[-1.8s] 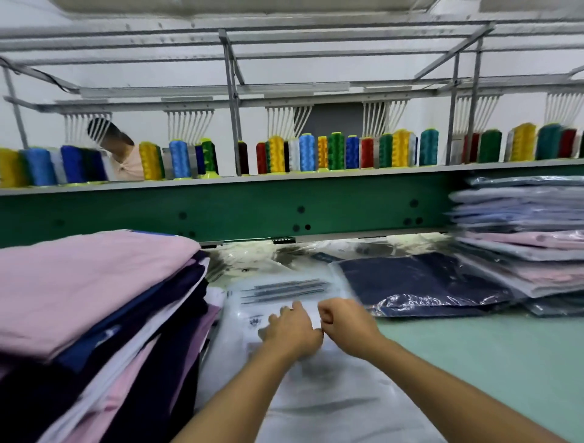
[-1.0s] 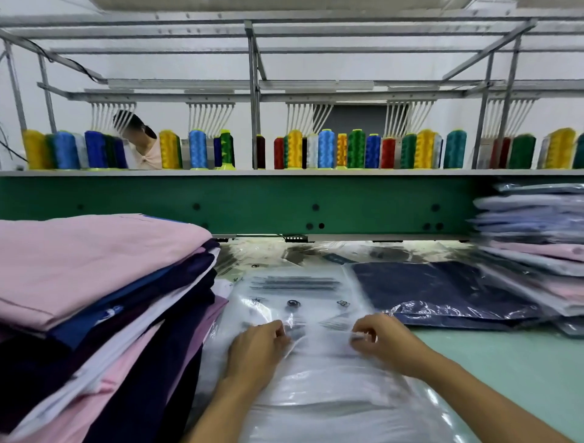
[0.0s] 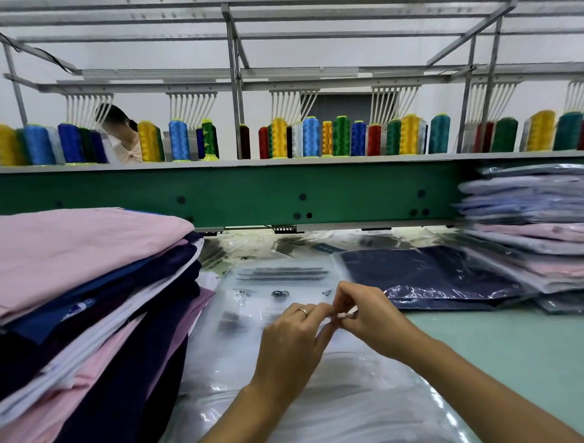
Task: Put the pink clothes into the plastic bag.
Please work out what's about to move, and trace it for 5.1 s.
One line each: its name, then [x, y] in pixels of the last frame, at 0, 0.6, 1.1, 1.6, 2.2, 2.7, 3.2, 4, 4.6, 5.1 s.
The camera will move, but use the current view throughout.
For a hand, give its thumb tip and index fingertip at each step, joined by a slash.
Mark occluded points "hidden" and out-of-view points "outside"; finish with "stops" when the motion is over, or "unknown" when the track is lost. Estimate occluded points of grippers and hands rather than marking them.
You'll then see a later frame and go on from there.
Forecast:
clear plastic zip bag: [283, 306] [285, 310] [282, 312] [287, 307] [287, 307] [278, 313] [270, 300] [273, 306] [273, 307] [273, 313]
left hand: [338, 324]/[336, 311] [330, 315]/[325, 309] [320, 313]/[315, 313] [242, 310]/[241, 308] [216, 304]/[215, 297] [265, 308]/[257, 312] [268, 312]/[255, 325] [233, 323]/[257, 286] [226, 326]/[247, 277] [273, 342]/[281, 325]
right hand: [339, 317]/[338, 315] [331, 315]/[338, 313] [335, 311]/[345, 313] [376, 298]/[387, 302] [380, 298]/[392, 302] [358, 315]/[367, 310] [346, 321]/[346, 315] [362, 308]/[331, 286] [350, 304]/[321, 274] [326, 337]/[322, 330]

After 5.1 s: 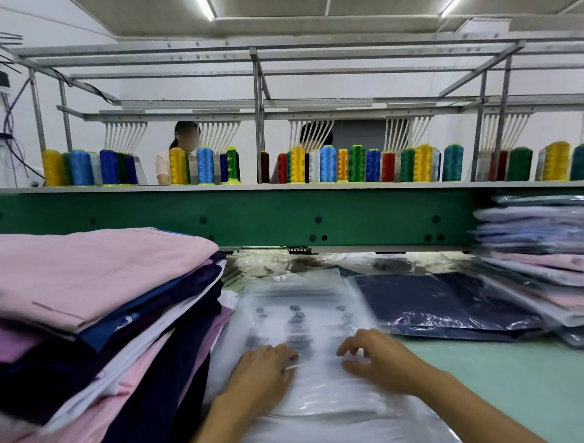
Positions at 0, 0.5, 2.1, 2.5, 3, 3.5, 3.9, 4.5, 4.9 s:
pink folded garment: [99, 269] [99, 269] [92, 254] [130, 258] [165, 256] [191, 272] [289, 293] [376, 336] [352, 328]
clear plastic zip bag: [304, 333] [270, 324] [270, 324] [270, 324] [270, 324] [270, 324] [270, 324] [302, 339] [303, 320]
left hand: [290, 362]/[298, 347] [302, 367]/[289, 357] [125, 182]/[109, 209] [48, 237]/[5, 241] [173, 197]/[174, 212] [187, 226]/[178, 229] [285, 250]/[276, 226] [282, 342]/[272, 341] [278, 304]/[293, 308]
right hand: [342, 361]/[338, 353] [327, 359]/[341, 366] [151, 239]/[151, 229] [175, 255]/[178, 249] [189, 208]/[168, 223] [186, 241]/[184, 236] [286, 259]/[282, 254] [363, 310]/[349, 279] [345, 298]/[307, 273]

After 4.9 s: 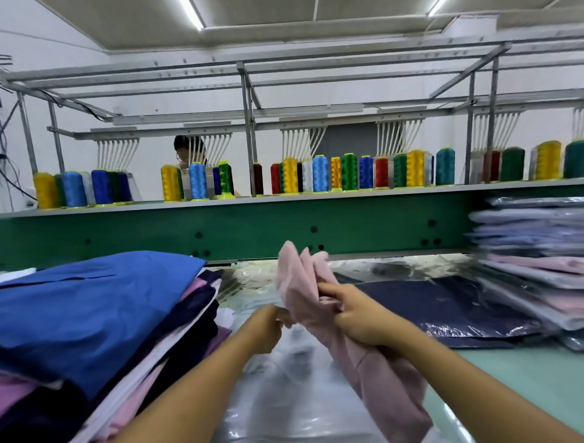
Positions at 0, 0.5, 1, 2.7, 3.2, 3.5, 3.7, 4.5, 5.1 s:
pink folded garment: [351, 343] [342, 367] [362, 369] hidden hidden hidden [306, 349] [302, 343] [300, 343]
clear plastic zip bag: [297, 347] [302, 333] [311, 345] [284, 330] [299, 346] [301, 349] [303, 347] [302, 343] [300, 342]
left hand: [275, 322]/[290, 325] [288, 297]/[292, 286] [306, 320]/[327, 316] [330, 309]/[332, 308] [324, 314]/[326, 310] [321, 333]/[326, 316] [306, 369]/[318, 337] [273, 380]/[269, 375] [259, 381]/[260, 373]
right hand: [341, 315]/[301, 291] [349, 352]/[321, 329] [357, 334]/[332, 330] unknown

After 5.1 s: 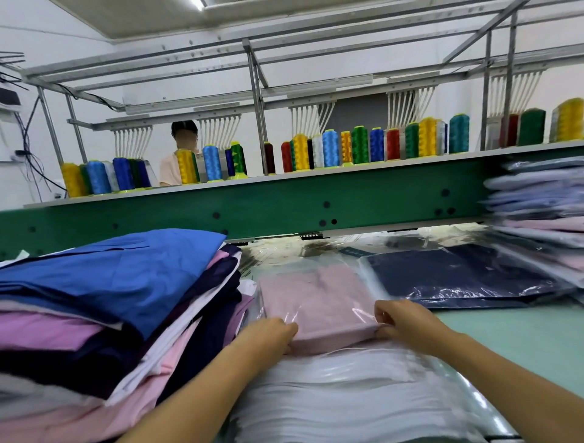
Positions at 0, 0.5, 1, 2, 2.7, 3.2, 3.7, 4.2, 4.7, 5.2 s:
pink folded garment: [318, 307] [324, 312] [326, 314] [325, 312] [325, 312] [325, 312] [325, 312] [325, 313] [331, 314] [330, 314]
clear plastic zip bag: [318, 304] [324, 310] [326, 312] [325, 311] [325, 311] [325, 311] [325, 311] [325, 311] [331, 312] [330, 312]
left hand: [282, 339]/[283, 332] [258, 351]/[269, 351] [264, 353]/[275, 364] [307, 283]/[307, 271] [305, 290]/[292, 276] [311, 332]/[300, 325] [282, 329]/[264, 312] [277, 314]/[270, 325] [275, 305]/[266, 322] [267, 305]/[261, 321]
right hand: [376, 332]/[387, 325] [403, 346]/[398, 345] [380, 341]/[400, 351] [312, 279]/[314, 265] [349, 277]/[351, 269] [323, 343]/[321, 320] [349, 339]/[357, 323] [338, 317]/[331, 309] [299, 341]/[301, 341] [270, 317]/[278, 318]

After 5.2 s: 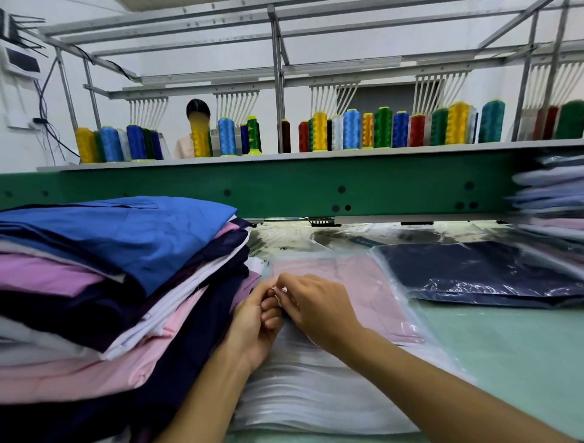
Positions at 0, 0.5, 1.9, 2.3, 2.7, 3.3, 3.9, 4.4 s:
pink folded garment: [339, 297] [330, 286] [334, 285] [334, 283] [328, 286] [332, 228] [394, 166] [451, 260]
clear plastic zip bag: [339, 295] [330, 284] [334, 280] [334, 279] [328, 281] [334, 233] [395, 186] [449, 260]
left hand: [276, 280]/[269, 295] [260, 277]/[254, 290] [251, 283]/[248, 293] [241, 275]/[254, 290] [323, 268]/[303, 289] [319, 198]/[325, 196] [376, 153]/[381, 139] [380, 244]/[387, 238]
right hand: [279, 292]/[287, 294] [323, 306]/[331, 304] [406, 282]/[415, 283] [408, 274]/[418, 276] [389, 284]/[396, 285] [377, 271]/[377, 280] [402, 237]/[393, 238] [512, 250]/[509, 241]

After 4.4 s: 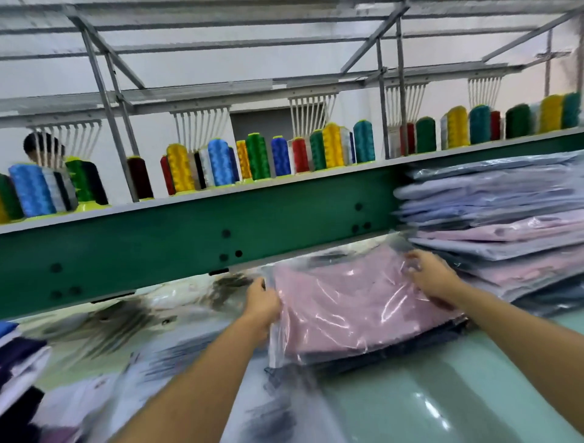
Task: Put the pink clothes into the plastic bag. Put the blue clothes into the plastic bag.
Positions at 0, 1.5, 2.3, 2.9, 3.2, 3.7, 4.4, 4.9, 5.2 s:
pink folded garment: [356, 303] [372, 307] stops
clear plastic zip bag: [354, 303] [372, 307] stops
clear plastic zip bag: [224, 397] [224, 397] [222, 404] [223, 397] [215, 403] [207, 405] [222, 388] [223, 389] [221, 396]
left hand: [274, 302]/[283, 292] [295, 284]/[287, 283] outside [190, 437]/outside outside/[227, 438] outside/[237, 438] outside outside outside
right hand: [410, 274]/[405, 263] [325, 284]/[325, 287] outside [265, 417]/[270, 422] [268, 418]/[261, 416] [259, 430]/[241, 433] [305, 389]/[302, 400] [328, 418]/[324, 419] outside

